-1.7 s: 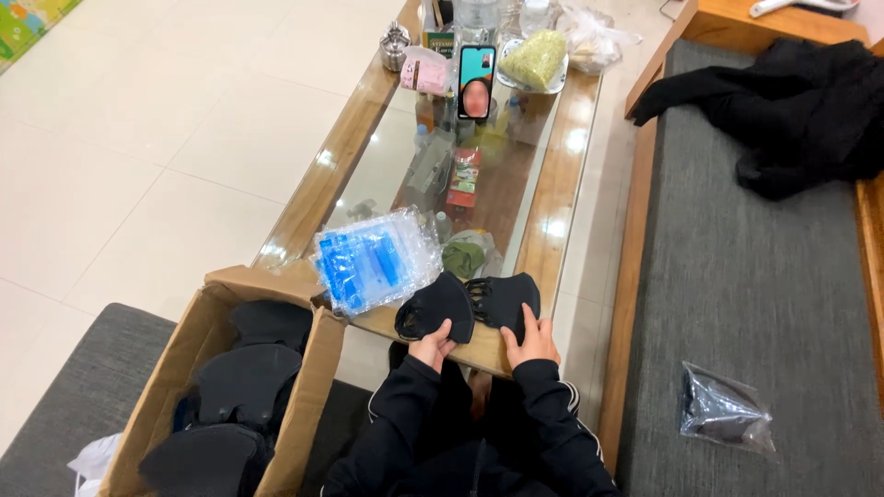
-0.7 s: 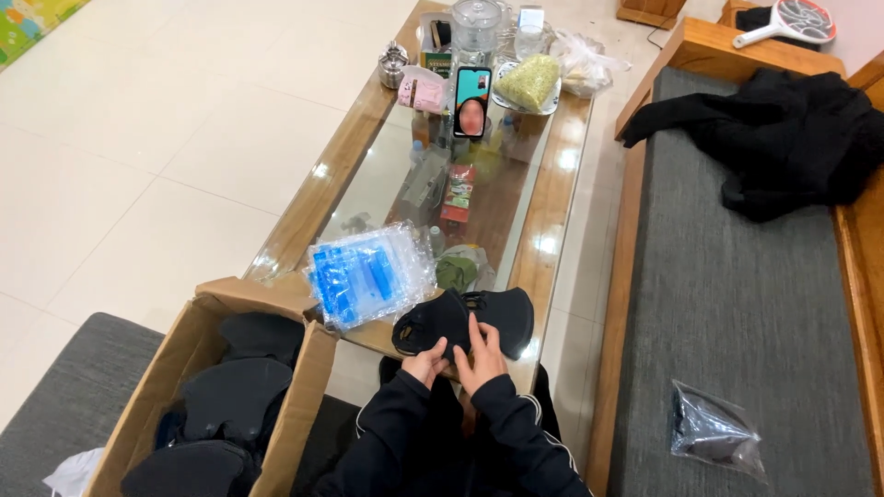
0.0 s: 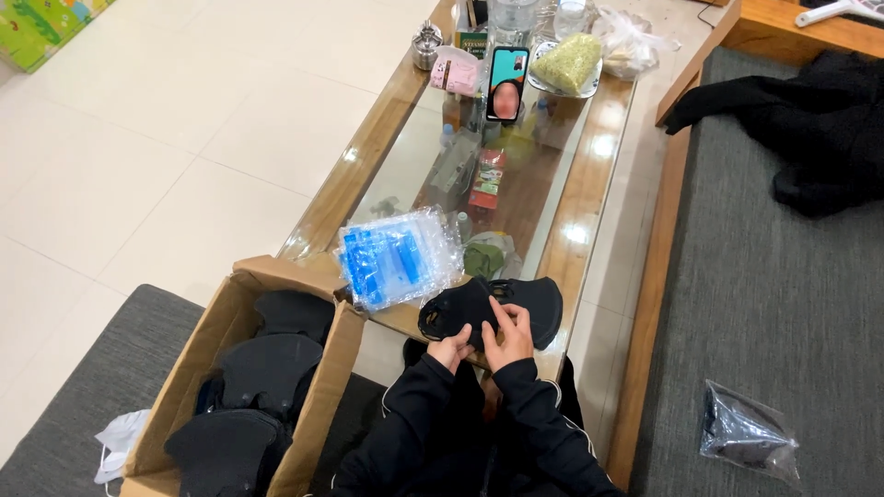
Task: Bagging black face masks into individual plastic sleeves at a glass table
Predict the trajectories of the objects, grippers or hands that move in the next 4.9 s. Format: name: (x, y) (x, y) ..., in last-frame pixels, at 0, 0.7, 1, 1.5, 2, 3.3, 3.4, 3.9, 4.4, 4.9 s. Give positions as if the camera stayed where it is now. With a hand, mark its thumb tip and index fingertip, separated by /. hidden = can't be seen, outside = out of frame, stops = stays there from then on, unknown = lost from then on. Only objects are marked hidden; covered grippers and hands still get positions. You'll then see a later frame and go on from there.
stack of black face masks: (457, 312) (455, 312) (449, 313) (451, 310) (458, 312) (467, 311) (468, 311) (470, 328) (457, 327) (453, 323)
black face mask: hidden hidden (478, 301) (508, 300) (530, 305) (534, 306) (536, 306) (539, 316) stops
left hand: (477, 314)/(466, 324) (475, 313)/(466, 321) (477, 318)/(463, 316) (472, 321)/(459, 312) (471, 320)/(461, 311) (483, 324)/(471, 322) (484, 325)/(468, 317) (492, 342)/(465, 321) (491, 341)/(469, 323) (484, 337)/(461, 320)
right hand: (487, 320)/(492, 297) (485, 327)/(491, 304) (480, 329)/(483, 327) (522, 317)/(531, 314) (543, 320)/(552, 316) (540, 331)/(557, 311) (541, 329)/(556, 310) (507, 337)/(511, 317) (489, 347)/(493, 342) (514, 329)/(523, 328)

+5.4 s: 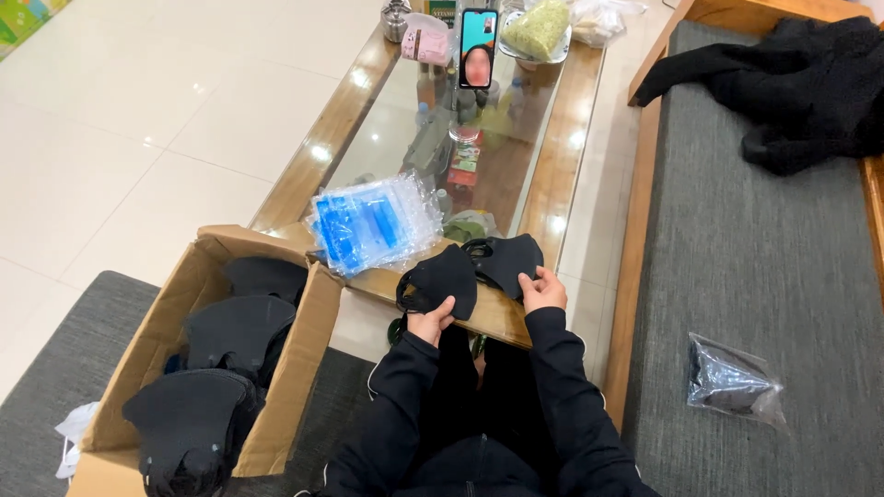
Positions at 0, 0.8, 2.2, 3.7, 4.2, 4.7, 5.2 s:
right hand: (522, 275)/(535, 270) (476, 278)/(479, 251) (469, 290)/(466, 276) (515, 279)/(544, 258) (511, 280)/(534, 261) (516, 277)/(539, 260) (468, 273)/(466, 253)

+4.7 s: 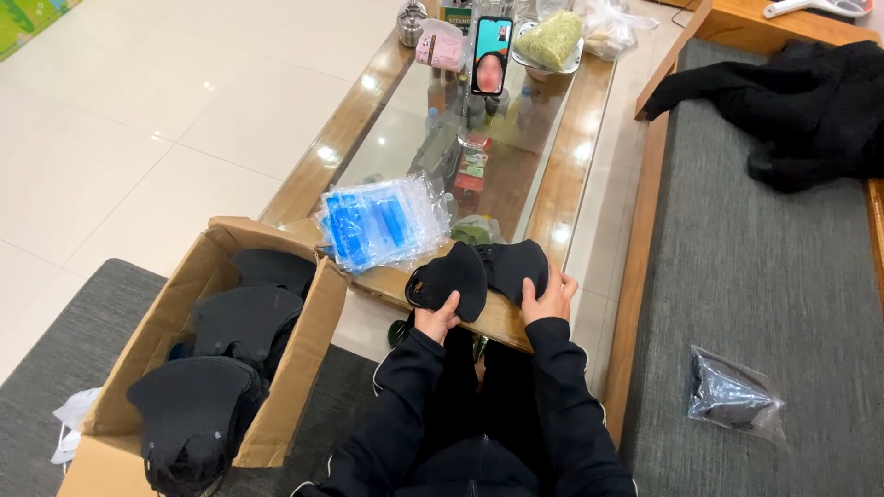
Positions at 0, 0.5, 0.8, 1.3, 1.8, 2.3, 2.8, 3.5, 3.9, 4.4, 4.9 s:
stack of black face masks: (449, 282) (445, 283) (446, 284) (436, 285) (436, 289) (445, 281) (432, 287) (437, 284) (438, 282) (445, 298) (448, 299)
black face mask: hidden hidden hidden (468, 273) (463, 271) (511, 262) (513, 266) stops
left hand: (463, 289)/(449, 280) (465, 291)/(451, 283) (466, 293)/(453, 285) (465, 291)/(448, 282) (470, 299)/(451, 286) (458, 291)/(445, 279) (440, 297)/(427, 294) (450, 292)/(441, 285) (451, 288)/(446, 286) (457, 304)/(445, 298) (464, 306)/(451, 299)
right hand: (529, 280)/(552, 264) (482, 272)/(481, 253) (476, 271)/(475, 246) (468, 299)/(468, 293) (475, 293)/(478, 287) (522, 278)/(531, 280) (529, 282)/(534, 284) (526, 285)/(547, 273) (527, 284)/(542, 268) (498, 298)/(502, 288) (480, 298)/(484, 278)

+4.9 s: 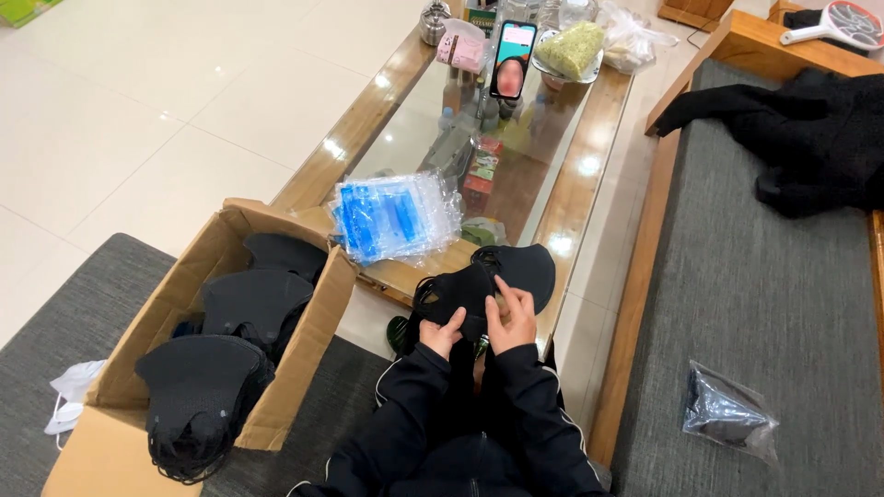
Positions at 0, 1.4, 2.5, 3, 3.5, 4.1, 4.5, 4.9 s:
stack of black face masks: (457, 297) (443, 296) (440, 295) (443, 295) (453, 297) (447, 301) (439, 293) (439, 300)
black face mask: hidden (473, 288) (522, 276) stops
left hand: (472, 305)/(459, 297) (468, 308)/(457, 303) (451, 308)/(439, 300) (455, 306)/(444, 299) (465, 304)/(453, 298) (469, 306)/(456, 300) (467, 302)/(454, 296) (451, 311)/(443, 306)
right hand: (491, 297)/(496, 279) (472, 314)/(476, 312) (538, 294)/(555, 285) (537, 295)/(549, 282) (518, 288)/(518, 278) (475, 287)/(478, 279) (473, 310)/(476, 303) (496, 299)/(499, 292)

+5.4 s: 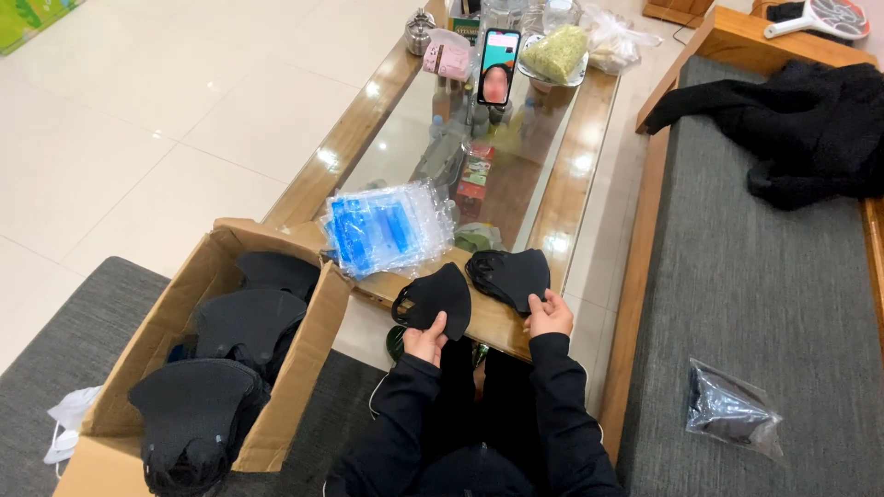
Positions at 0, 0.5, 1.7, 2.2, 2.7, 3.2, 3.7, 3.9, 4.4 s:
black face mask: hidden hidden hidden hidden hidden (455, 289) (458, 286) (461, 288) (516, 273)
left hand: (449, 312)/(435, 307) (443, 316)/(432, 310) (454, 304)/(450, 310) (462, 309)/(439, 294) (465, 308)/(445, 295) (457, 309)/(439, 298) (458, 311)/(448, 320) (458, 313)/(451, 307) (456, 310)/(446, 301)
right hand: (532, 296)/(541, 292) (519, 297)/(529, 282) (484, 303)/(498, 284) (479, 313)/(484, 290) (471, 281)/(471, 261) (465, 306)/(468, 300) (476, 306)/(478, 300) (489, 297)/(492, 289) (530, 296)/(534, 297)

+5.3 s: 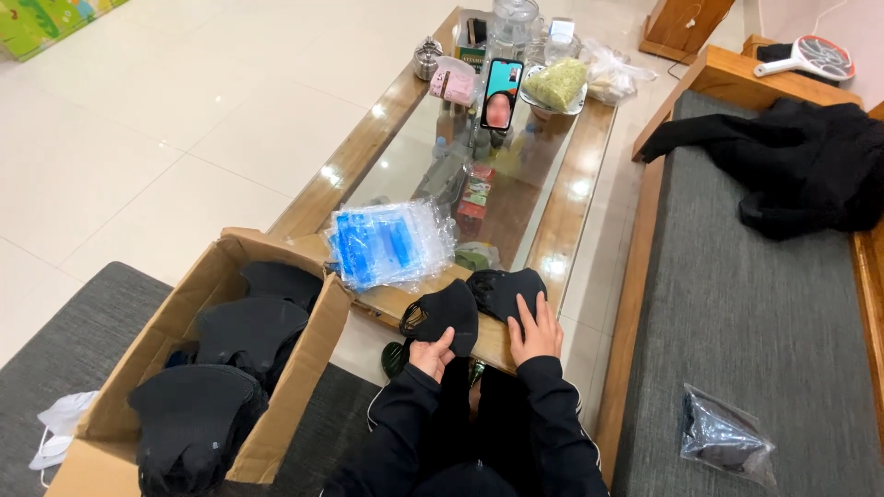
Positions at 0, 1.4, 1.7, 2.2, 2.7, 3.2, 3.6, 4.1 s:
stack of black face masks: (442, 316) (436, 312) (436, 320) (441, 316) (442, 317) (443, 318) (448, 315) (460, 316)
black face mask: hidden (461, 304) (467, 305) (513, 295) stops
left hand: (455, 328)/(447, 319) (456, 328)/(448, 322) (451, 329)/(446, 322) (451, 326)/(443, 317) (452, 327)/(444, 317) (453, 329)/(445, 320) (455, 327)/(446, 320) (474, 328)/(461, 317)
right hand: (511, 317)/(518, 295) (471, 329)/(473, 326) (491, 321)/(499, 311) (525, 318)/(530, 316) (515, 317)/(530, 299) (515, 320)/(530, 302) (519, 313)/(532, 299) (485, 327)/(497, 308)

